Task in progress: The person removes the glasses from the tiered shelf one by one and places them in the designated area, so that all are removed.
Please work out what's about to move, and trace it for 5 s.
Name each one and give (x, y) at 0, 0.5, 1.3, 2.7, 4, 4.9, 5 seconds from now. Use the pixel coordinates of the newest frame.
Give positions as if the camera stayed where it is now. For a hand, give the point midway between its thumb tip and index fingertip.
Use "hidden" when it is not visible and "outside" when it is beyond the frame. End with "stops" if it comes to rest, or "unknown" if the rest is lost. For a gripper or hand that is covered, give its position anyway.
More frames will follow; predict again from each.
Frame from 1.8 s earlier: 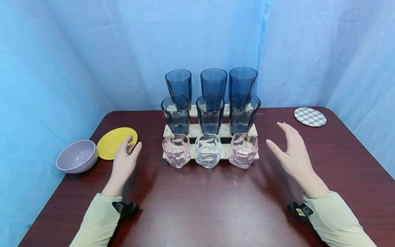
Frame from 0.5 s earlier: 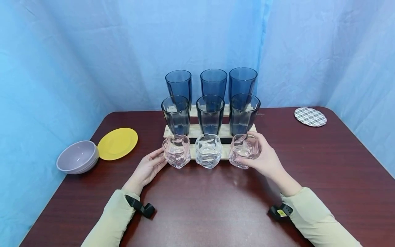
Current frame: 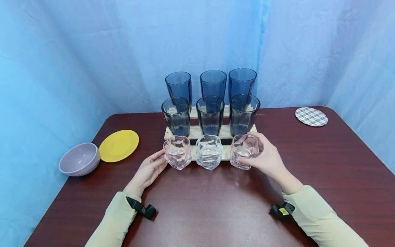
pink faceted glass: (244, 152) (248, 150) (275, 146) (293, 131) (293, 122) stops
right hand: (244, 146) (249, 144) (278, 139) (297, 124) (302, 118) stops

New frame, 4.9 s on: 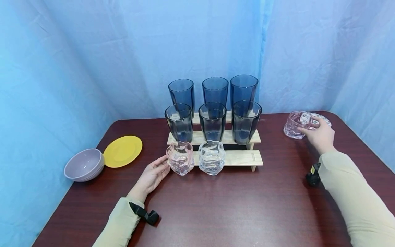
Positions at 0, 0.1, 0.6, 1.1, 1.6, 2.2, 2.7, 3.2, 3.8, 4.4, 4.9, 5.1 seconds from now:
right hand: (308, 122) (308, 122) (308, 124) (300, 126) (284, 131) (259, 143) (237, 149) (222, 153) (216, 154) stops

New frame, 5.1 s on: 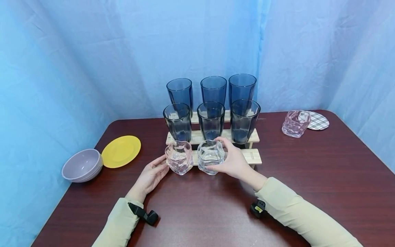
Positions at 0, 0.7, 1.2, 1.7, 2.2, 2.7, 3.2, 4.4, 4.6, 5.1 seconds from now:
clear faceted glass: (211, 157) (214, 158) (218, 156) (234, 162) (258, 159) (279, 150) (282, 145) (275, 135) stops
right hand: (213, 153) (216, 153) (221, 153) (236, 158) (259, 155) (281, 146) (286, 139) (279, 129) stops

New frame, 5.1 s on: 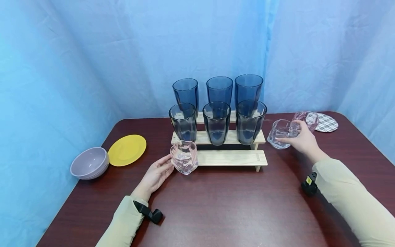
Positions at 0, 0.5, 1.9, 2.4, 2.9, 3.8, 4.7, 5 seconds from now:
right hand: (288, 130) (290, 130) (288, 125) (288, 125) (290, 128) (281, 125) (233, 148) (217, 154)

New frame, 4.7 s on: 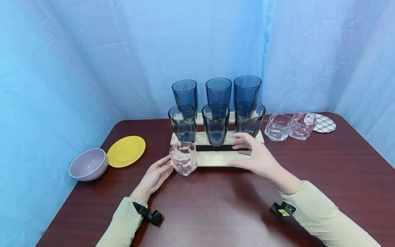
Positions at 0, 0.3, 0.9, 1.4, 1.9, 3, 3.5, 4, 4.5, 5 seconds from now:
pink faceted glass: (183, 158) (183, 158) (183, 158) (183, 159) (183, 158) (184, 159) (186, 160) (194, 158) (205, 161) (222, 166)
right hand: (232, 148) (217, 154) (198, 153) (192, 155) (189, 155) (187, 155) (189, 156) (196, 155) (208, 159) (224, 163)

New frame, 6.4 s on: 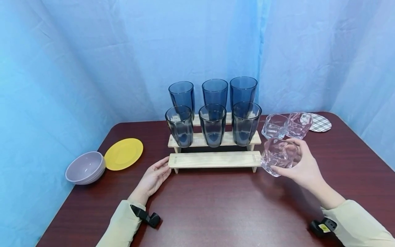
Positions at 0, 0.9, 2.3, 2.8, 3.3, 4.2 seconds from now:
pink faceted glass: (278, 157) (319, 143) (344, 143) stops
right hand: (281, 154) (324, 137) (351, 137) (353, 138) (352, 139) (353, 128)

